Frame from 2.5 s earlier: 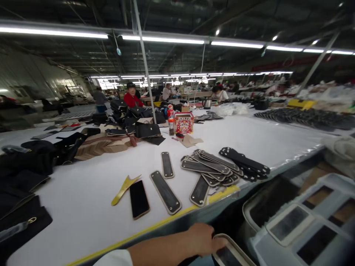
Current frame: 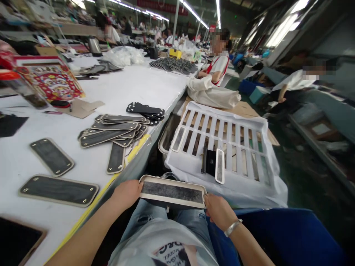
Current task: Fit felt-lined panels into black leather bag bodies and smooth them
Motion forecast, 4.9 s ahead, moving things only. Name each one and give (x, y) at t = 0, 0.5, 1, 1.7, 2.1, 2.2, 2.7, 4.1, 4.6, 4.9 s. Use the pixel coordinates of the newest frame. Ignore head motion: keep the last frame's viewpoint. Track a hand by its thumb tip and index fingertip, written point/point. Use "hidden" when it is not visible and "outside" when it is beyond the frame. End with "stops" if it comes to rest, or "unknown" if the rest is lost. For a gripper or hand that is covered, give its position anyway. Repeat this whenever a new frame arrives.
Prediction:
left hand: (142, 182)/(138, 192) (143, 183)/(138, 185) (140, 189)/(137, 195) (140, 186)/(137, 194) (142, 184)/(138, 195) (142, 184)/(139, 194) (142, 178)/(138, 192) (146, 183)/(138, 193) (141, 184)/(135, 188) (148, 183)/(139, 183)

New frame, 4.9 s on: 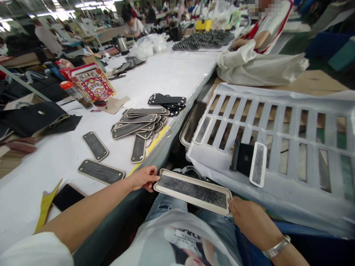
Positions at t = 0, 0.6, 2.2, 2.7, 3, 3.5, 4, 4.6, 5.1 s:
black leather bag with cream-edged felt panel: (192, 191) (189, 194) (184, 191) stops
left hand: (162, 178)/(156, 177) (187, 204)/(192, 197) (212, 223)/(216, 207) (212, 223)/(215, 206) stops

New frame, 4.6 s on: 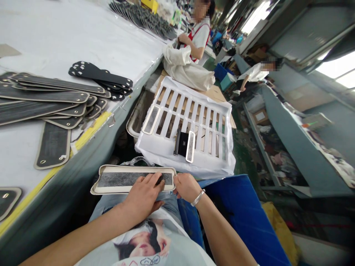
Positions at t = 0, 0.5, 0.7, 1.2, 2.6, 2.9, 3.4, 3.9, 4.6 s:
black leather bag with cream-edged felt panel: (134, 180) (136, 180) (136, 180) (136, 180) (135, 181) (134, 181) (139, 182) (140, 182) (143, 183)
left hand: (162, 200)/(164, 184) (162, 200)/(165, 183) (162, 200)/(164, 184) (162, 200)/(164, 183) (160, 200)/(164, 183) (161, 200)/(164, 183) (151, 207)/(156, 178) (99, 177)/(90, 178) (135, 173)/(142, 161)
right hand: (173, 180)/(173, 189) (176, 173)/(175, 188) (176, 175)/(176, 187) (178, 178)/(176, 185) (173, 179)/(176, 187) (174, 178)/(177, 184) (174, 175)/(175, 183) (171, 180)/(177, 186) (176, 176)/(173, 167)

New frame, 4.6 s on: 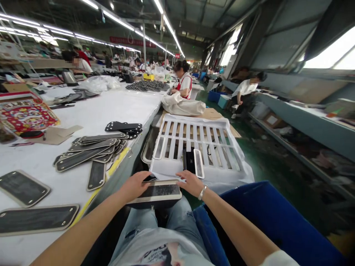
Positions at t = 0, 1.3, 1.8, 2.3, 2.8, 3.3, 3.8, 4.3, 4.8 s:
left hand: (147, 184)/(151, 175) (167, 185)/(170, 187) (170, 195)/(171, 192) (157, 185)/(163, 183) (156, 187)/(164, 185) (143, 184)/(149, 182) (143, 186)/(150, 185) (133, 183)/(138, 181) (130, 187)/(138, 185)
right hand: (178, 183)/(176, 177) (178, 183)/(178, 186) (174, 193)/(172, 192) (170, 180)/(169, 183) (165, 184)/(163, 184) (163, 184)/(160, 182) (157, 184)/(154, 184) (149, 184)/(146, 183) (142, 184)/(140, 183)

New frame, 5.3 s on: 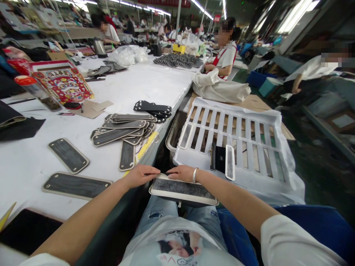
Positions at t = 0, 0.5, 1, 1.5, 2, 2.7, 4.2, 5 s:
left hand: (156, 176)/(161, 173) (157, 178)/(161, 177) (157, 176)/(161, 176) (193, 208)/(196, 204) (198, 204)/(197, 206) (196, 201)/(197, 202) (168, 197)/(168, 193) (161, 192)/(161, 193)
right hand: (168, 177)/(165, 174) (164, 177)/(161, 174) (160, 176)/(158, 173) (215, 208)/(211, 204) (218, 208)/(214, 209) (217, 207)/(218, 193) (179, 208)/(183, 188) (161, 200)/(164, 179)

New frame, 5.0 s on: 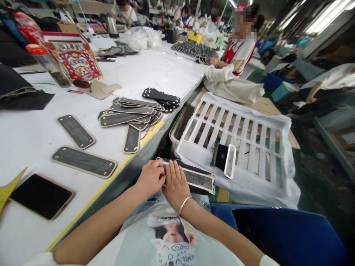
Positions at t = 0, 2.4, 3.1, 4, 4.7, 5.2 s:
black leather bag with cream-edged felt panel: (186, 177) (191, 185) (185, 180) (185, 180) (186, 182) (193, 184)
flat yellow smoothing tool: (8, 191) hidden (220, 193) (216, 192) (219, 202) (246, 220)
left hand: (163, 177)/(163, 178) (219, 216)/(221, 198) (224, 169)/(219, 191) (215, 173)/(206, 182) (218, 184)/(214, 181) (223, 190)/(215, 182)

